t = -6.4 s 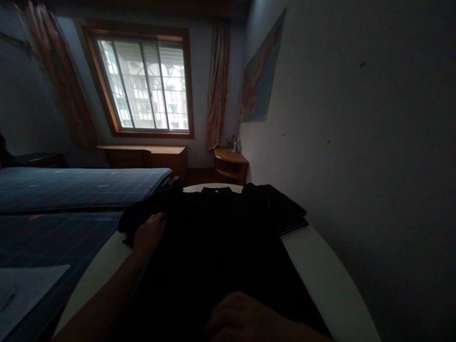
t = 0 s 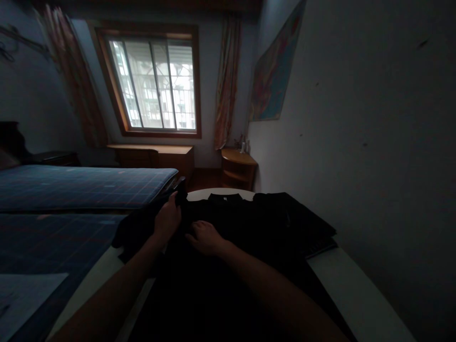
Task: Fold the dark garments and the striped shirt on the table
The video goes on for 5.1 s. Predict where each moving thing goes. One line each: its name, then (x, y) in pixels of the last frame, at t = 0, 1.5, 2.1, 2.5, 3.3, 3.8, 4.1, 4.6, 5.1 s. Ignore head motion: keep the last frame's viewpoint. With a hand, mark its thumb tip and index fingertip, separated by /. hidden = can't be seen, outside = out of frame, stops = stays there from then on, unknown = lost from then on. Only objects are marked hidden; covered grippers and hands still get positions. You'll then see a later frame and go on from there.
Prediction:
left hand: (178, 205)/(176, 194) (193, 223)/(197, 221) (188, 227)/(190, 223) (191, 229)/(191, 223) (238, 230)/(235, 217) (279, 244)/(279, 226) (278, 240)/(275, 221) (263, 197)/(265, 201) (259, 207)/(259, 202)
right hand: (186, 235)/(188, 230) (199, 205)/(203, 199) (199, 228)/(198, 219) (233, 216)/(231, 206) (285, 205)/(281, 196) (286, 204)/(289, 194) (283, 206)/(287, 196) (284, 201)/(276, 194) (266, 215)/(256, 212)

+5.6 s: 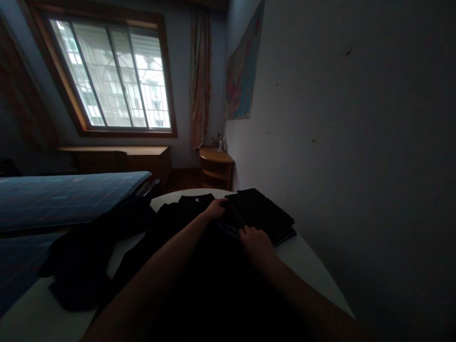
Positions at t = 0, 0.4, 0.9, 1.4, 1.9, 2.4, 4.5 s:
right hand: (246, 238)/(242, 237) (246, 231)/(242, 229) (246, 234)/(242, 231) (252, 232)/(243, 226) (249, 231)/(246, 227) (247, 224)/(243, 219) unknown

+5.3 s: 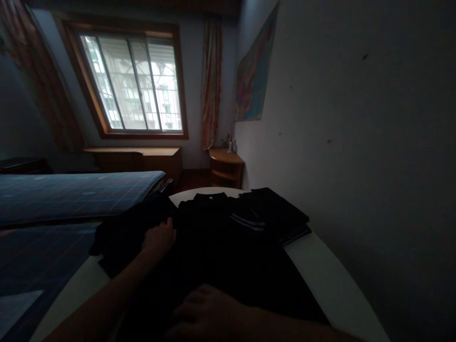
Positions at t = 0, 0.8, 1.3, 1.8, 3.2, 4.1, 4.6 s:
black polo shirt with striped cuffs: (215, 259) (211, 255) (212, 255) (219, 254) (220, 262) (221, 265) (223, 266)
left hand: (174, 230)/(170, 225) (171, 239)/(175, 230) (171, 238)/(172, 227) (194, 257)/(199, 243) (176, 339)/(187, 326) outside (190, 248)/(196, 240)

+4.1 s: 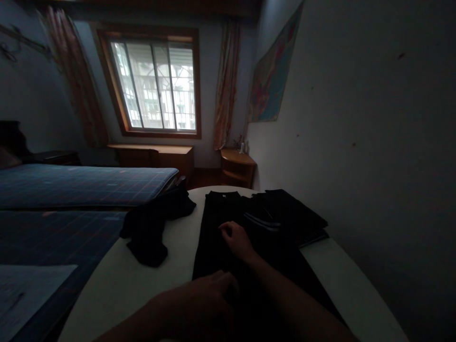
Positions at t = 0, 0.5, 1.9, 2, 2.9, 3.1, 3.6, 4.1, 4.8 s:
left hand: outside (206, 241)/(211, 234) (195, 234)/(198, 226) (195, 234)/(198, 226) (209, 253)/(216, 236) (222, 286)/(234, 255) (231, 336)/(254, 290) outside/(256, 313) (272, 219)/(266, 217)
right hand: (223, 231)/(218, 230) (230, 239)/(227, 230) outside/(174, 313) outside unknown

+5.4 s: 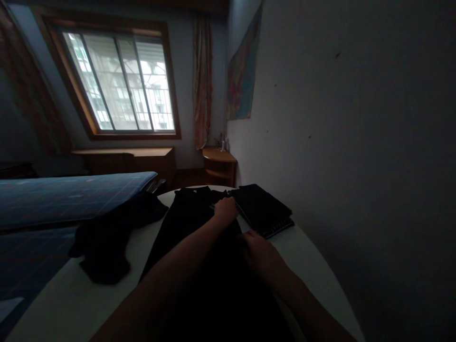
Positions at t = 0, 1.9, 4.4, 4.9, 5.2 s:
black polo shirt with striped cuffs: (201, 256) (191, 261) stops
left hand: (233, 208)/(234, 206) (199, 241)/(205, 236) (178, 280)/(189, 270) (182, 281)/(196, 269) (191, 272)/(200, 266)

